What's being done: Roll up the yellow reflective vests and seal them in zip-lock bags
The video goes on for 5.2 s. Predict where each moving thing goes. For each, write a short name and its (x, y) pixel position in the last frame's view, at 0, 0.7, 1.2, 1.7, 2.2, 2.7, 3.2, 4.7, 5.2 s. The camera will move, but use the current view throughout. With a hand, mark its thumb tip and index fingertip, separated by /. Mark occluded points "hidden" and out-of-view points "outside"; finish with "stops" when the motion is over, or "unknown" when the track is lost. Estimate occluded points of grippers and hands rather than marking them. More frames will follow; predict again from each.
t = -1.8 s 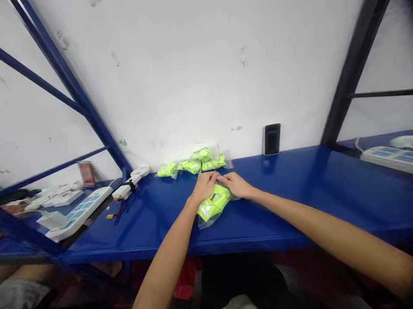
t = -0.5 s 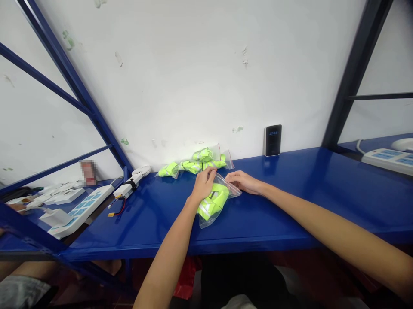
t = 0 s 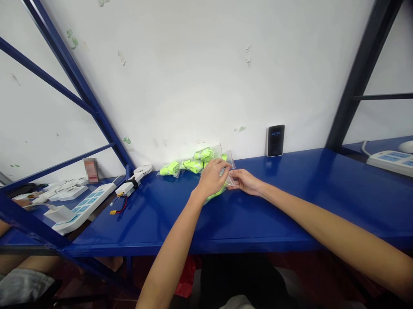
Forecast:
yellow reflective vest: (216, 191) (206, 182) (208, 182) (216, 177) (216, 181) (219, 177) (229, 167) (246, 162) (250, 161)
clear zip-lock bag: (218, 187) (214, 184) (216, 182) (218, 176) (218, 181) (221, 178) (201, 170) (164, 191) (163, 190)
left hand: (229, 168)/(233, 170) (226, 179)/(224, 183) (226, 178)/(227, 181) (208, 169)/(210, 171) (204, 177)/(199, 187) (209, 175)/(201, 181) (189, 169)/(181, 175) (176, 189)/(165, 186) (176, 187)/(164, 185)
right hand: (227, 175)/(226, 177) (225, 180)/(225, 184) (228, 176)/(230, 181) (235, 174)/(238, 172) (227, 179)/(233, 186) (226, 182)/(223, 177) (245, 161)/(242, 161) (249, 158)/(246, 160) (222, 156)/(223, 153)

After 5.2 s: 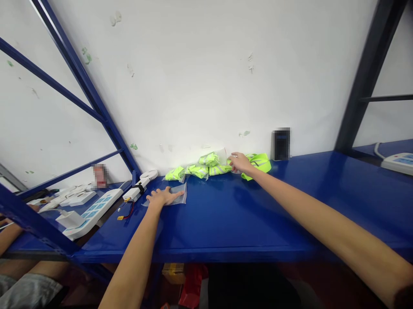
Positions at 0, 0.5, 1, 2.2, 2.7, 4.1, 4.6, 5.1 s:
clear zip-lock bag: (169, 195) (165, 198) (165, 198) (165, 198) (165, 198) (165, 198) (165, 198) (174, 202)
yellow reflective vest: (210, 160) (212, 166) (212, 181) (219, 182) (218, 184) (249, 159) stops
clear zip-lock bag: (214, 158) (214, 166) (218, 184) (224, 182) (223, 185) (167, 193) (165, 197) (174, 199)
left hand: (183, 191)/(170, 190) (189, 182)/(192, 180) (227, 181)/(227, 186) (208, 176)/(212, 181) (208, 179)/(208, 180) (147, 192)/(138, 198) (147, 201)/(140, 196) (152, 195)/(152, 195)
right hand: (228, 160)/(229, 157) (224, 161)/(226, 161) (225, 188)/(229, 192) (232, 180)/(235, 177) (226, 187)/(228, 191) (250, 156)/(256, 143) (230, 165)/(231, 157) (227, 159)/(227, 155)

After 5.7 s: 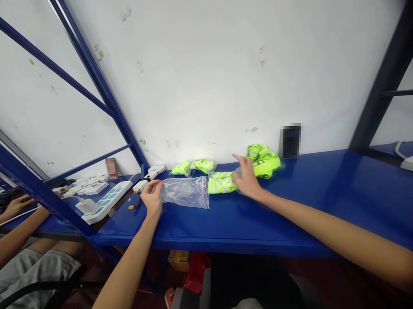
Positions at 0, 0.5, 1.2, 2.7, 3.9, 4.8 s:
clear zip-lock bag: (185, 193) (189, 190) (194, 190) hidden (173, 191) (173, 191)
clear zip-lock bag: (185, 191) (189, 187) (193, 187) hidden (174, 190) (174, 190)
right hand: (232, 175)/(230, 161) (207, 184)/(203, 173) (208, 181)/(203, 171) (244, 179)/(245, 181) (240, 173)/(242, 170) (236, 177)/(238, 180)

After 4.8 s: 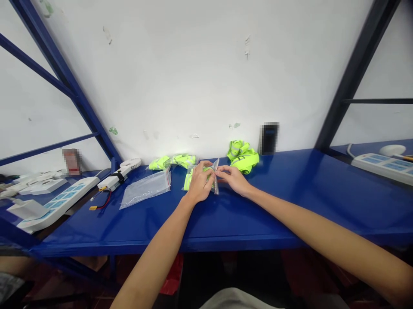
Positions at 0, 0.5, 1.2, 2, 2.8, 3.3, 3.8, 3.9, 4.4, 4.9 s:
yellow reflective vest: (197, 179) (196, 178) (204, 178) (205, 181) (189, 159) (217, 157) stops
clear zip-lock bag: (203, 178) (202, 177) (207, 178) (207, 182) (181, 159) (160, 175) (146, 185) (144, 186) (149, 191) (146, 189)
yellow reflective vest: (185, 160) (185, 160) (185, 160) (185, 160) (185, 160) (185, 160) (185, 160) (185, 160) (185, 166) (196, 180)
clear zip-lock bag: (185, 161) (185, 161) (185, 161) (185, 161) (185, 161) (185, 161) (185, 161) (185, 161) (184, 166) (197, 181)
left hand: (215, 175)/(215, 180) (214, 173)/(216, 175) (198, 170)/(186, 168) (186, 166)/(185, 163) (148, 148)/(152, 156) unknown
right hand: (215, 174)/(218, 176) (218, 171)/(219, 174) (216, 177)/(216, 181) (214, 187)/(214, 184) (210, 158)/(208, 162) (224, 149)/(224, 139) (194, 170)/(190, 162) (191, 173)/(188, 162) (197, 173)/(196, 174) (217, 173)/(220, 181)

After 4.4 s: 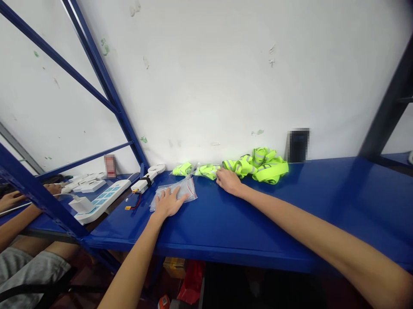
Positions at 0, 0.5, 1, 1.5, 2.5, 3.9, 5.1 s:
yellow reflective vest: (208, 172) (222, 186) (219, 190) (229, 186) (233, 185) (242, 191) (241, 162)
clear zip-lock bag: (208, 172) (223, 187) (227, 191) (236, 186) (243, 182) (248, 196) (191, 172)
left hand: (187, 194)/(180, 187) (192, 176)/(189, 172) (237, 174)/(236, 180) (238, 185)/(237, 179) (226, 174)/(229, 180) (229, 189)/(226, 191) (182, 164)/(178, 169)
right hand: (219, 178)/(219, 180) (242, 180)/(245, 188) (240, 186)/(247, 191) (241, 181)/(241, 186) (242, 175)/(247, 177) (259, 176)/(259, 179) (254, 152)/(254, 144)

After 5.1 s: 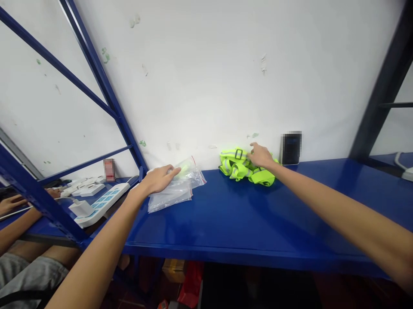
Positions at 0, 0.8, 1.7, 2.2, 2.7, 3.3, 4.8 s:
yellow reflective vest: (236, 165) (215, 169) stops
clear zip-lock bag: (185, 176) (174, 193) (170, 193) stops
yellow reflective vest: (183, 171) (183, 171) (186, 166) (230, 183) (226, 187) (226, 182) (222, 184)
clear zip-lock bag: (183, 173) (183, 173) (186, 165) (228, 180) (229, 188) stops
left hand: (179, 168)/(175, 173) (177, 186)/(174, 180) (187, 163)/(184, 164) (224, 176)/(223, 179) (226, 183)/(226, 188) (233, 191)/(231, 194) (228, 191)/(228, 195)
right hand: (249, 155)/(249, 148) (217, 194)/(212, 187) (226, 174)/(219, 171) (235, 174)/(234, 178) (234, 183)/(236, 190) (234, 184)/(236, 189) (234, 186)/(233, 191)

